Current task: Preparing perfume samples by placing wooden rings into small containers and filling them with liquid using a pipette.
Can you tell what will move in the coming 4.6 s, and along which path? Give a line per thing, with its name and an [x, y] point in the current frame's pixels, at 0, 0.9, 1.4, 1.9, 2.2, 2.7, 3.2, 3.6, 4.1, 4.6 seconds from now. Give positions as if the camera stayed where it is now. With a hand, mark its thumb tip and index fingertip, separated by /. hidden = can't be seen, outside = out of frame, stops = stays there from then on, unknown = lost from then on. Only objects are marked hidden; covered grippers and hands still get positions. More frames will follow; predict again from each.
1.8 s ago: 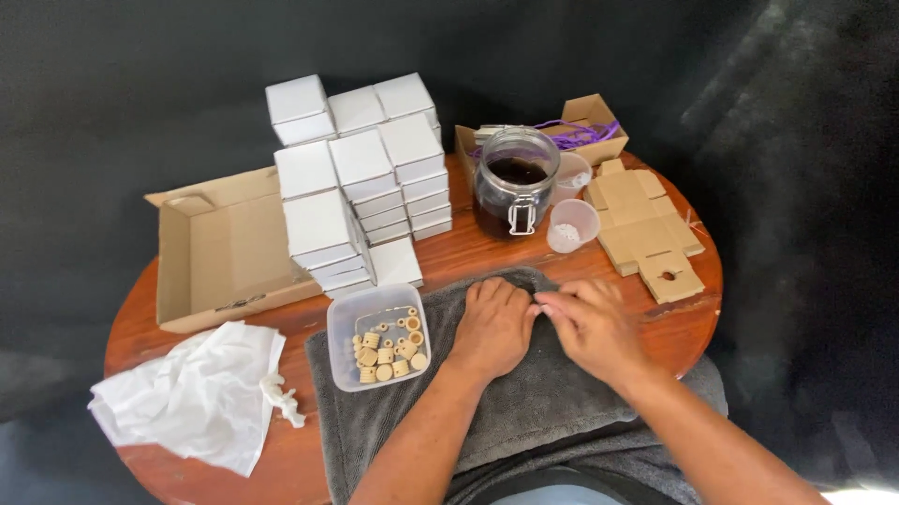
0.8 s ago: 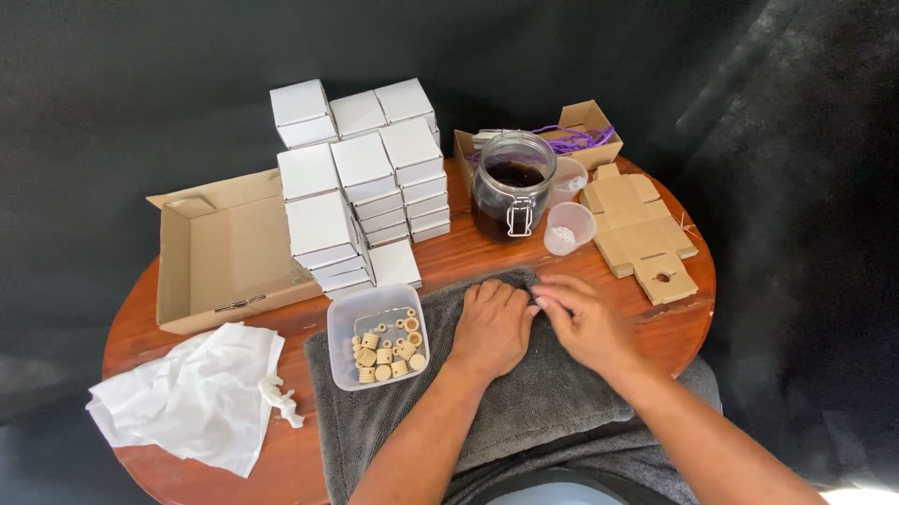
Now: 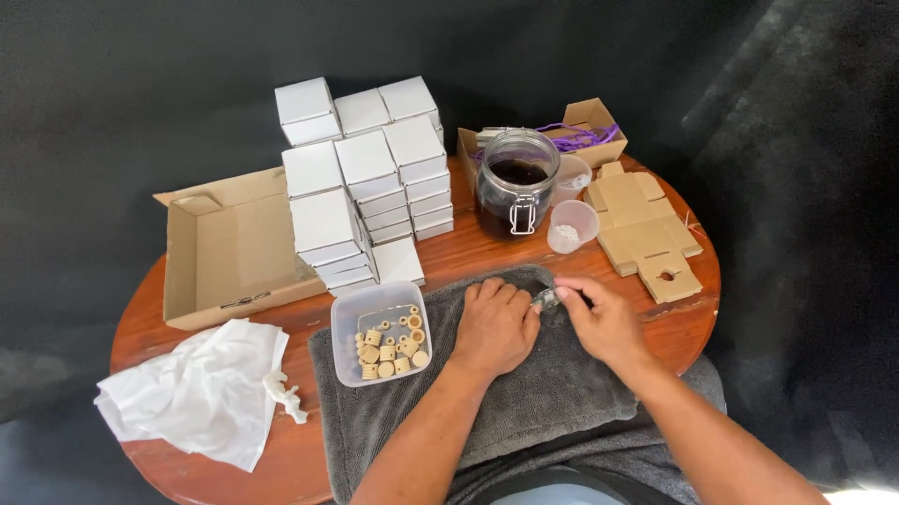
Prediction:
right hand: [565, 294]/[553, 283] [547, 308]/[536, 300] [568, 303]/[552, 295] [566, 295]/[559, 281] [556, 307]/[555, 275] [552, 314]/[564, 277] [552, 299]/[557, 281] [557, 300]/[559, 276] [545, 304]/[548, 272] [551, 297]/[550, 277]

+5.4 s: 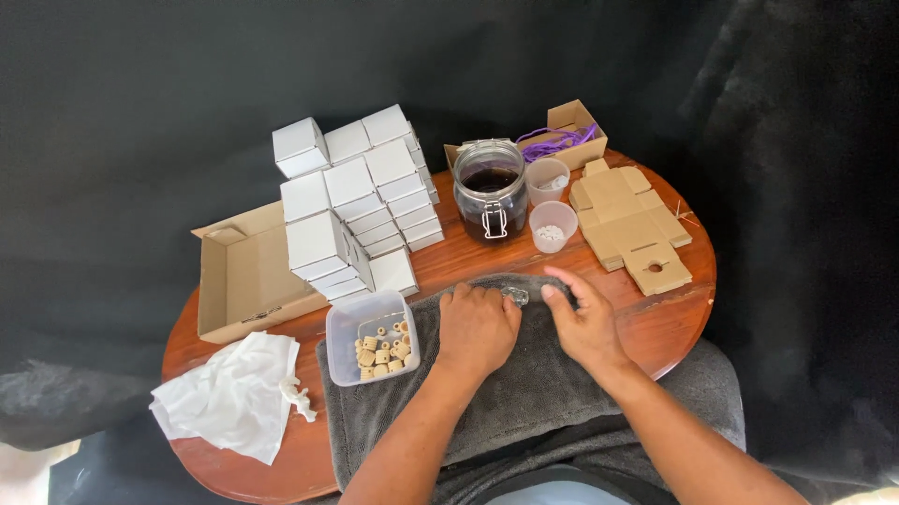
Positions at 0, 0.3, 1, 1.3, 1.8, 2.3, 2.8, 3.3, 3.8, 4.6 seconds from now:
left hand: [510, 299]/[496, 312] [513, 296]/[498, 315] [511, 281]/[502, 307] [513, 281]/[504, 293] [515, 278]/[504, 284] [520, 280]/[504, 287] [504, 286]/[498, 291] [504, 327]/[476, 291] [507, 325]/[476, 291] [492, 282]/[495, 270]
right hand: [550, 289]/[547, 267] [554, 283]/[555, 257] [528, 295]/[515, 279] [539, 292]/[525, 282] [541, 300]/[531, 296] [560, 285]/[551, 275] [522, 293]/[516, 274] [526, 302]/[523, 282] [523, 293]/[517, 274] [602, 199]/[595, 183]

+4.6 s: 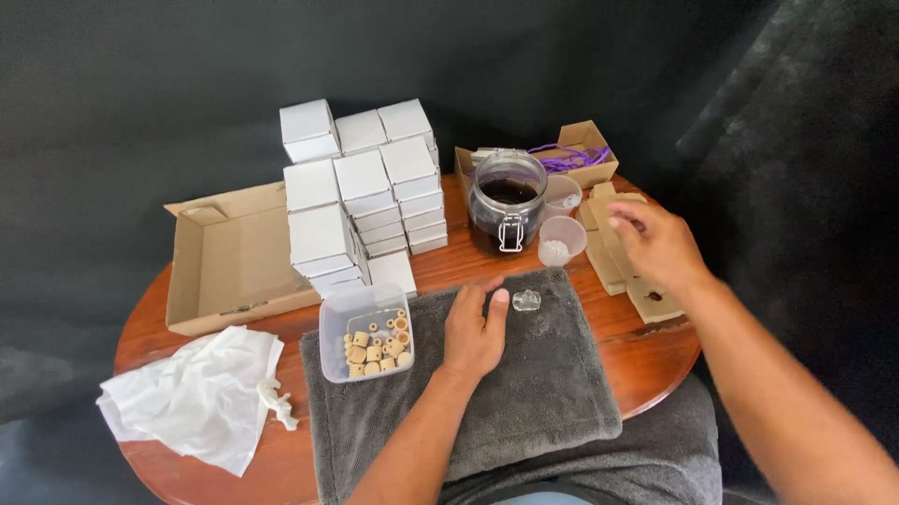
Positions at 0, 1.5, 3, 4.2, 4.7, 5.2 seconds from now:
clear plastic syringe pipette: [567, 202] [569, 199] [518, 154] [512, 170] [507, 180] [508, 183]
left hand: [500, 294]/[502, 281] [512, 306]/[505, 308] [520, 168]/[511, 146] [514, 178]/[506, 172] [509, 186]/[504, 180] [505, 190]/[501, 183]
right hand: [614, 221]/[609, 205] [581, 198]/[577, 199] [540, 142]/[521, 130] [520, 164]/[515, 160] [515, 175]/[512, 172] [511, 178]/[506, 174]

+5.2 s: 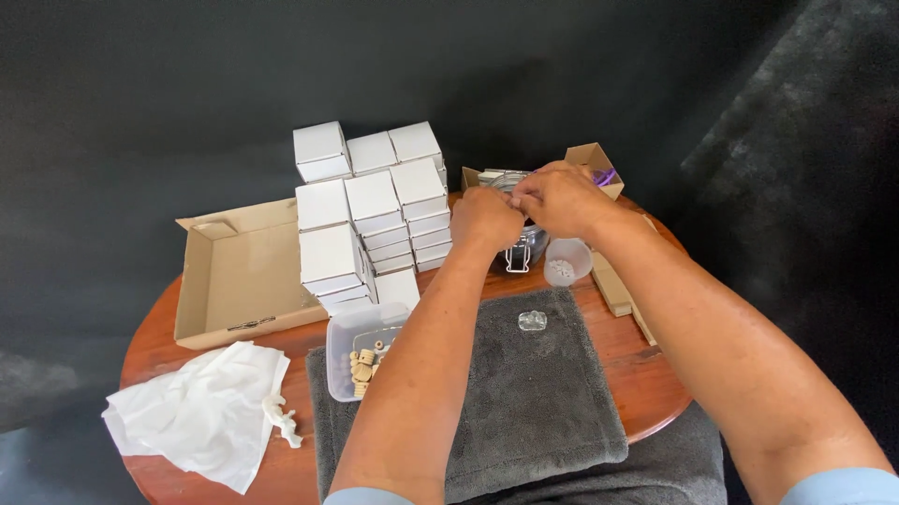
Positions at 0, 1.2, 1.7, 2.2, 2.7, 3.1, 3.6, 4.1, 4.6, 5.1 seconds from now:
left hand: [513, 211]/[509, 204] [518, 215]/[488, 205] [519, 212]/[488, 205] [519, 210]/[487, 206] [520, 208]/[485, 203] [520, 213]/[489, 206] [519, 211]/[487, 207] [517, 211]/[488, 206] [510, 204]/[513, 194] [505, 200]/[511, 192]

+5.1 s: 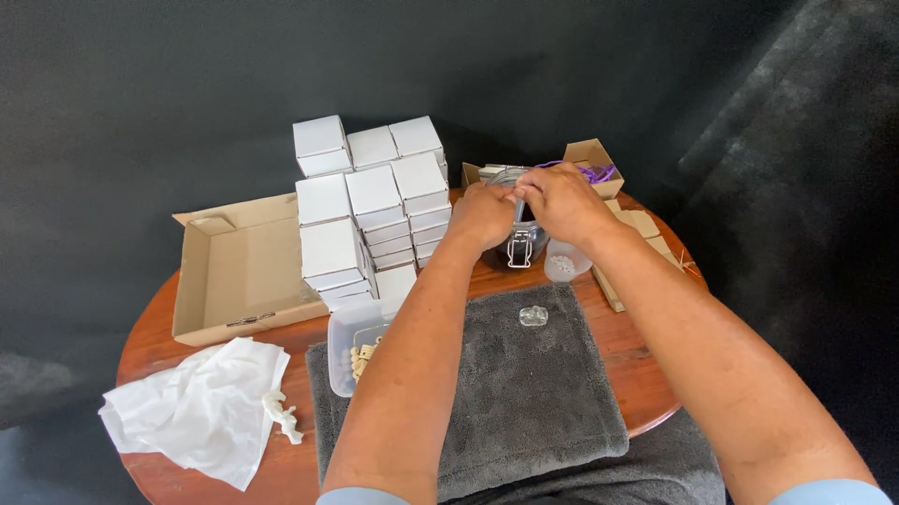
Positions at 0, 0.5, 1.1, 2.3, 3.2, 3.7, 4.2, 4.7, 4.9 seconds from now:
clear plastic syringe pipette: [520, 208] [520, 207] [517, 196] [516, 197] [514, 197] [515, 196] [515, 195] stops

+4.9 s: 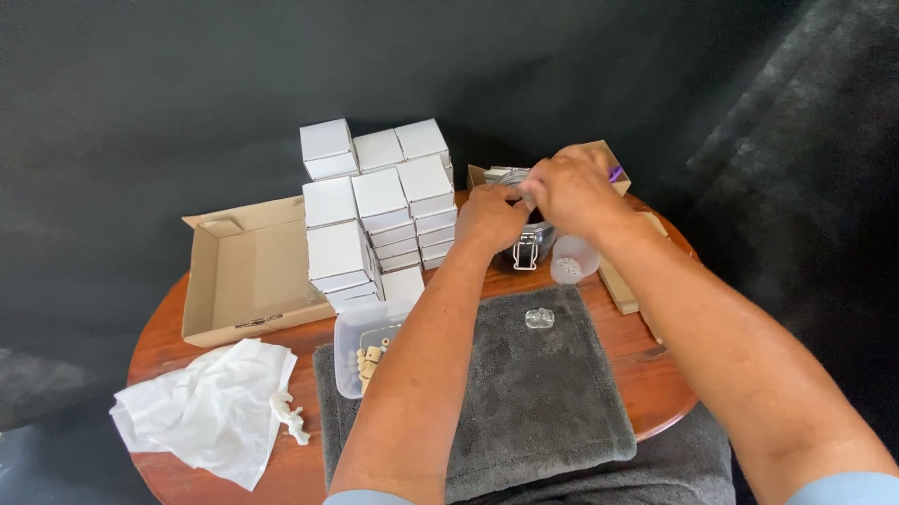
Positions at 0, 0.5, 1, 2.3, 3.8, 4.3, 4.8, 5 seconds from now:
clear plastic syringe pipette: [523, 191] [539, 181] [518, 196] stops
left hand: [523, 204]/[519, 194] [519, 184]/[514, 184] [517, 205]/[517, 195] [515, 209]/[511, 201] stops
right hand: [527, 184]/[536, 186] [545, 152]/[551, 158] [524, 193]/[527, 195] stops

